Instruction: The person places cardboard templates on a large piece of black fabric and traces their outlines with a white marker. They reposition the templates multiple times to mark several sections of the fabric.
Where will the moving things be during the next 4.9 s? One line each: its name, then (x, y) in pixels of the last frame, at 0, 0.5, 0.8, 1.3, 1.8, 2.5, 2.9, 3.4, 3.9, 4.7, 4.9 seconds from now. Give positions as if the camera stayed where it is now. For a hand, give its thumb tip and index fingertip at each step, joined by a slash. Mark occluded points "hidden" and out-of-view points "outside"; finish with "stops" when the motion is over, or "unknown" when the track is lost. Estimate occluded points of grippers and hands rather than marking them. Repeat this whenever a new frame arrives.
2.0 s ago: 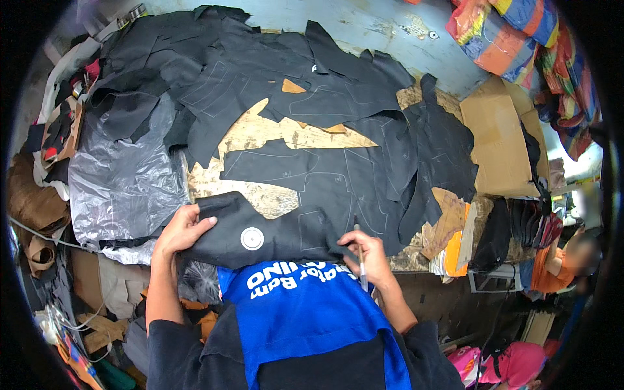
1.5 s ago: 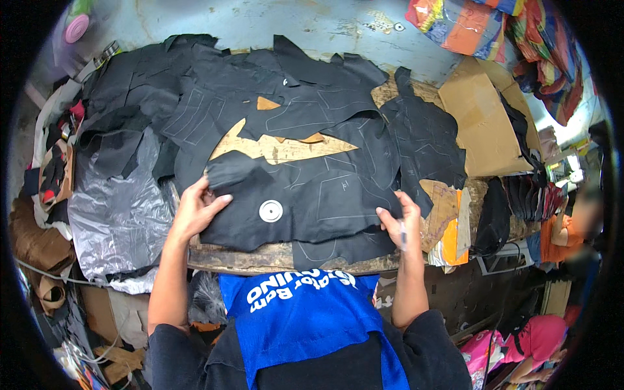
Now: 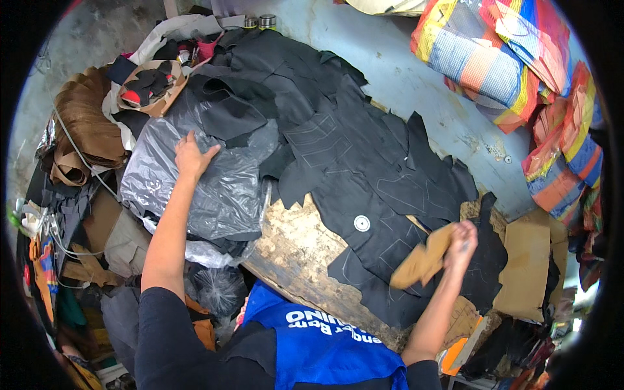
white marker pen: (462, 246) (413, 264) (373, 276) (427, 250) (462, 291) (480, 316) (476, 315) (392, 283) (362, 311) (434, 324) (435, 326)
wing-shaped cardboard template: (425, 257) (392, 285) (416, 315) stops
long black leather piece: (229, 110) (240, 104) (244, 110) (358, 190) (387, 209) (402, 219) (391, 230) (313, 226) (324, 237) (366, 219) (349, 224)
left hand: (216, 149)/(191, 130) (240, 115)/(238, 118) (248, 115)/(231, 105) (343, 240)/(347, 204) (301, 258)/(317, 202) (256, 159)/(284, 144) (258, 153)/(288, 145) (184, 189)/(155, 190) (351, 223)/(346, 206) (272, 160)/(272, 152) (247, 177)/(242, 165)
right hand: (456, 227)/(460, 224) (416, 250)/(424, 244) (367, 254)/(375, 248) (403, 225)/(391, 191) (439, 238)/(452, 211) (474, 280)/(493, 261) (466, 283)/(480, 262) (381, 269)/(397, 255) (348, 299)/(373, 290) (421, 302)/(439, 298) (419, 304)/(438, 297)

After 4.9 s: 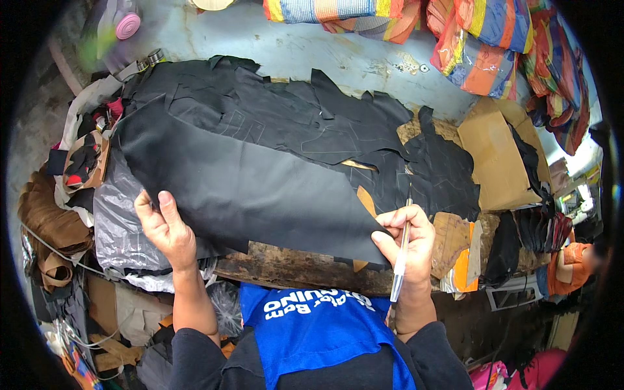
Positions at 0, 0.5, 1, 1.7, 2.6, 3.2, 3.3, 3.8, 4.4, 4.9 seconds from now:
white marker pen: (403, 252) (392, 245) (361, 263) (377, 237) (337, 241) (356, 262) (358, 261) (354, 269) stops
wing-shaped cardboard template: (367, 203) (367, 203) (367, 203) (364, 225) (317, 242) (311, 224) (311, 224) (313, 232) stops
long black leather piece: (249, 190) (222, 222) (189, 224) (275, 219) (267, 215) (267, 224) (266, 222) stops
left hand: (163, 193)/(157, 186) (125, 222)/(118, 205) (95, 229)/(90, 222) (318, 256)/(312, 221) (287, 201)/(272, 177) (307, 251)/(298, 247) (299, 241)/(284, 231) (303, 244)/(307, 215) (305, 241)/(311, 211) (305, 241)/(311, 211)
right hand: (373, 236)/(390, 221) (354, 236)/(367, 213) (324, 249)/(332, 230) (372, 233)/(386, 225) (328, 237)/(332, 227) (345, 256)/(355, 248) (347, 254)/(358, 246) (343, 266)/(350, 264) (341, 264)/(346, 262) (341, 264)/(345, 261)

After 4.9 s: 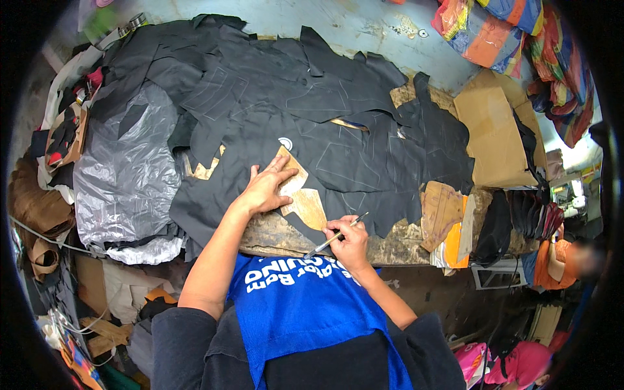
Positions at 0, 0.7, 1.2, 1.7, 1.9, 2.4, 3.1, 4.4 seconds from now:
white marker pen: (335, 236) (337, 239) (312, 182) (293, 178) (281, 167) (286, 145) (307, 129) (345, 202)
wing-shaped cardboard template: (297, 192) (299, 186) (296, 179) (293, 177) (291, 179) (299, 190) (300, 185) (299, 184)
left hand: (288, 204)/(295, 173) (295, 204)/(298, 194) (318, 232)/(315, 214) (320, 231)/(317, 224) (313, 227)/(312, 225) (313, 218)/(297, 193) (314, 216)/(291, 179) (311, 216)/(291, 178)
right hand: (326, 230)/(331, 227) (334, 217)/(334, 214) (289, 202)/(290, 200) (279, 197)/(282, 193) (270, 184)/(273, 182) (275, 165)/(279, 163) (288, 138)/(289, 139) (322, 199)/(325, 201)

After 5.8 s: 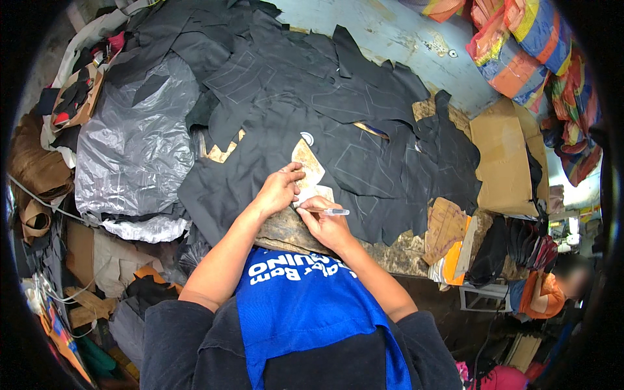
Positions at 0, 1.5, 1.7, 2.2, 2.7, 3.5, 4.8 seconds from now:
white marker pen: (326, 212) (361, 211) (362, 210) (338, 200) (382, 223) (353, 201) (376, 171)
wing-shaped cardboard template: (310, 181) (290, 203) (243, 174) (172, 168) (236, 168) (282, 170) (305, 164)
long black leather piece: (252, 174) (252, 174) (252, 174) (261, 171) (301, 194) (271, 193) (271, 193)
left hand: (293, 186)/(305, 176) (274, 207)/(261, 180) (236, 191)/(238, 191) (164, 185)/(170, 184) (213, 175)/(212, 173) (272, 192)/(280, 196) (322, 210)/(314, 180)
right hand: (300, 210)/(304, 208) (335, 204)/(338, 205) (337, 206)/(340, 206) (329, 180)/(335, 174) (376, 209)/(386, 200) (321, 186)/(334, 166) (351, 151)/(351, 146)

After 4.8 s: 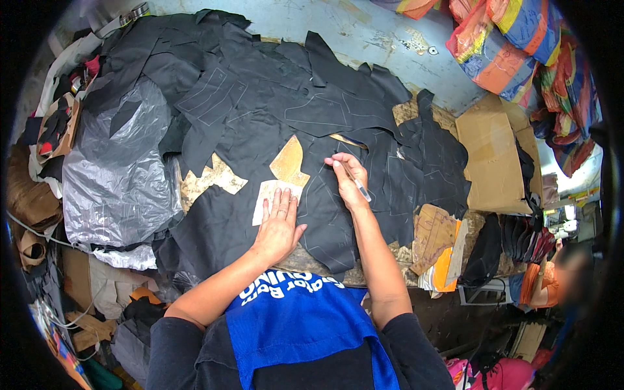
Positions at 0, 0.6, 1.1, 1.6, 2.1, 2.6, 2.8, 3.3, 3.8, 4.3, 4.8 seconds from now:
white marker pen: (357, 183) (311, 123) (312, 148) (336, 134) (332, 141) (272, 201) (273, 198) (276, 165) (293, 151) (299, 128) (324, 121)
right hand: (328, 164)/(329, 159) (302, 138)/(311, 130) (310, 141)/(315, 134) (307, 133)/(318, 125) (306, 132)/(314, 126) (263, 210)/(266, 208) (259, 217)/(262, 213) (264, 176)/(268, 176) (280, 167)/(284, 168) (283, 144)/(287, 144) (303, 126)/(306, 128)

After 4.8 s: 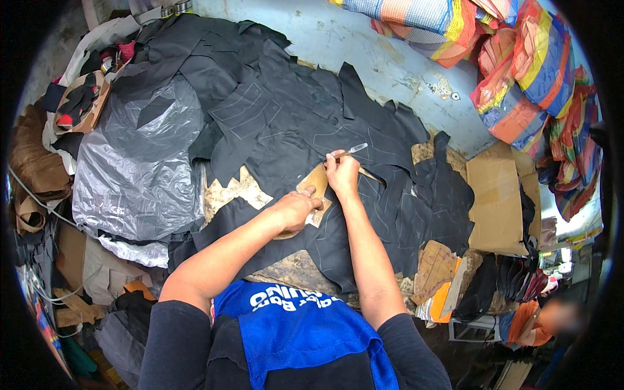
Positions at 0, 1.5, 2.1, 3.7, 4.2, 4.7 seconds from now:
white marker pen: (348, 152) (316, 231) (335, 211) (324, 262) (460, 286) (423, 215)
wing-shaped cardboard template: (310, 197) (308, 206) (304, 204) (301, 230) (433, 267) (441, 264)
long black leather piece: (259, 216) (259, 216) (259, 216) (259, 216) (294, 214) (288, 210)
left hand: (298, 216)/(321, 206) (288, 228)/(322, 208) (286, 229)/(319, 208) (283, 267)/(289, 255) (285, 242)/(273, 209) (265, 238)/(245, 202)
right hand: (328, 154)/(330, 156) (286, 239)/(287, 235) (313, 219)/(317, 220) (300, 245)/(314, 234) (447, 267)/(458, 260) (435, 212)/(438, 208)

